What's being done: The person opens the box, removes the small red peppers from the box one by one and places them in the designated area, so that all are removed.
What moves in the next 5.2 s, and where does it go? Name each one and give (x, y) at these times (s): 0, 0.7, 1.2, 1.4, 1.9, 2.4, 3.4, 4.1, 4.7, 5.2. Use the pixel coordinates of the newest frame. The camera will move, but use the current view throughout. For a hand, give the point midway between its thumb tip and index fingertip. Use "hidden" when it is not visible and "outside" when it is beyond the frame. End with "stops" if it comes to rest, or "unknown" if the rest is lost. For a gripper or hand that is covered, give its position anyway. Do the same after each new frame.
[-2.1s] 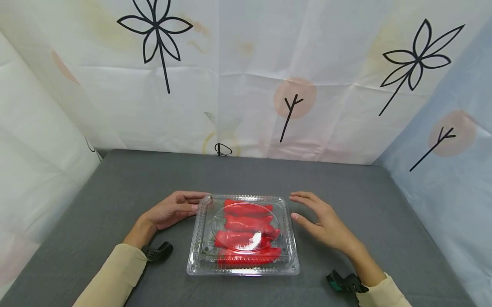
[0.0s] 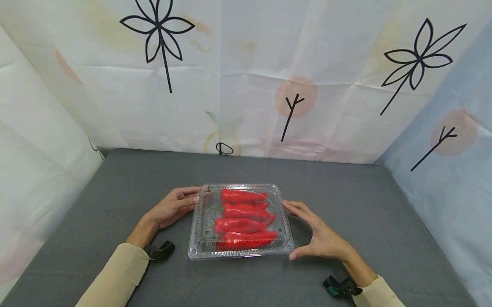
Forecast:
clear plastic clamshell box: (241, 221) (240, 220) (240, 220) (238, 220) (238, 220) (238, 221) (236, 217) stops
right hand: (285, 231) (284, 228) (283, 232) (282, 237) (283, 236) (283, 240) (286, 244) (283, 234) stops

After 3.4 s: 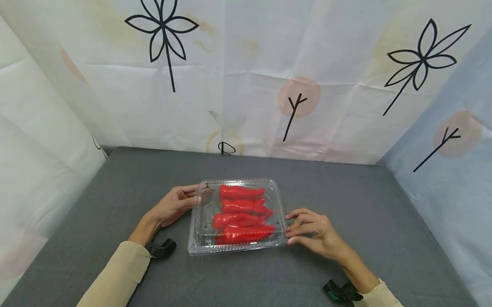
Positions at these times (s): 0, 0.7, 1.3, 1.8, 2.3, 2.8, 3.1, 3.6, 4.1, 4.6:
clear plastic clamshell box: (238, 217) (235, 213) (235, 213) (236, 213) (239, 215) (245, 221) (248, 222) (249, 216) stops
left hand: (203, 194) (199, 191) (200, 191) (203, 193) (204, 195) (210, 202) (212, 202) (213, 204) (213, 207) (213, 208)
right hand: (288, 243) (286, 233) (285, 231) (283, 233) (295, 224) (305, 218) (308, 205) (308, 181) (305, 174) (298, 175)

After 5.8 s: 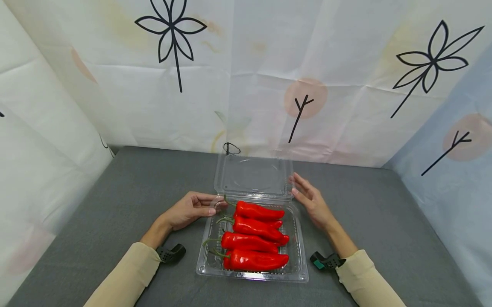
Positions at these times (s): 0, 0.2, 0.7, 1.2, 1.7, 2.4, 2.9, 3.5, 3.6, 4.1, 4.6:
right hand: (293, 183) (292, 184) (291, 185) (290, 185) (291, 184) (299, 185) (274, 207) (260, 221) (260, 222) (258, 225) (258, 226)

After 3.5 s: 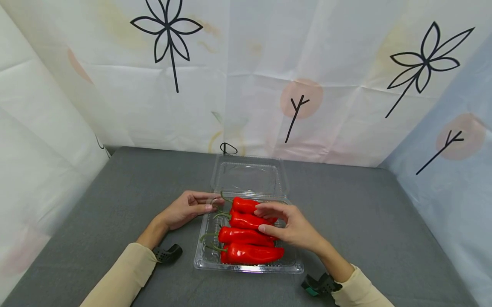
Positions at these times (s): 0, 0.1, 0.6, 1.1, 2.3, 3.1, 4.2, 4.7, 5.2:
small red pepper: (252, 222) (252, 222) (253, 222) (253, 222) (253, 222) (262, 209) (308, 184) (314, 185) (316, 189)
right hand: (257, 220) (256, 221) (255, 225) (254, 225) (254, 227) (267, 212) (312, 182) (318, 183) (319, 186)

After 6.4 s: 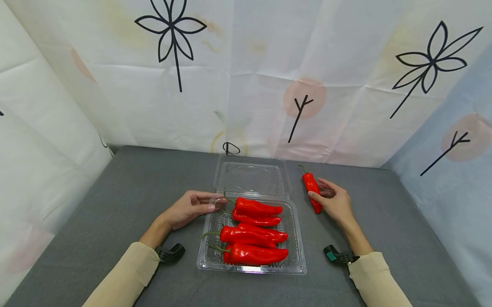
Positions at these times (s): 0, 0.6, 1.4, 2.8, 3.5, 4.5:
right hand: (314, 186) (310, 189) (312, 187) (285, 201) (268, 215) (248, 236)

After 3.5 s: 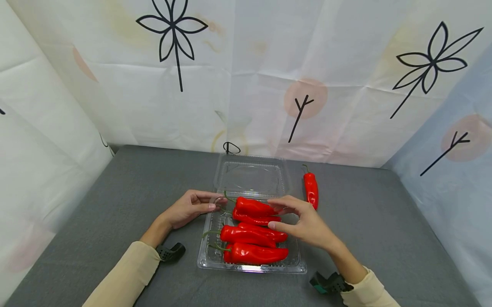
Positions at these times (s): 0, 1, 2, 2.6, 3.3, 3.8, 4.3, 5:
small red pepper: (248, 235) (248, 235) (249, 236) (250, 235) (251, 234) (255, 226) (261, 215) (280, 199)
right hand: (268, 215) (249, 235) (247, 237) (250, 235) (251, 235) (257, 227) (268, 218) (287, 203)

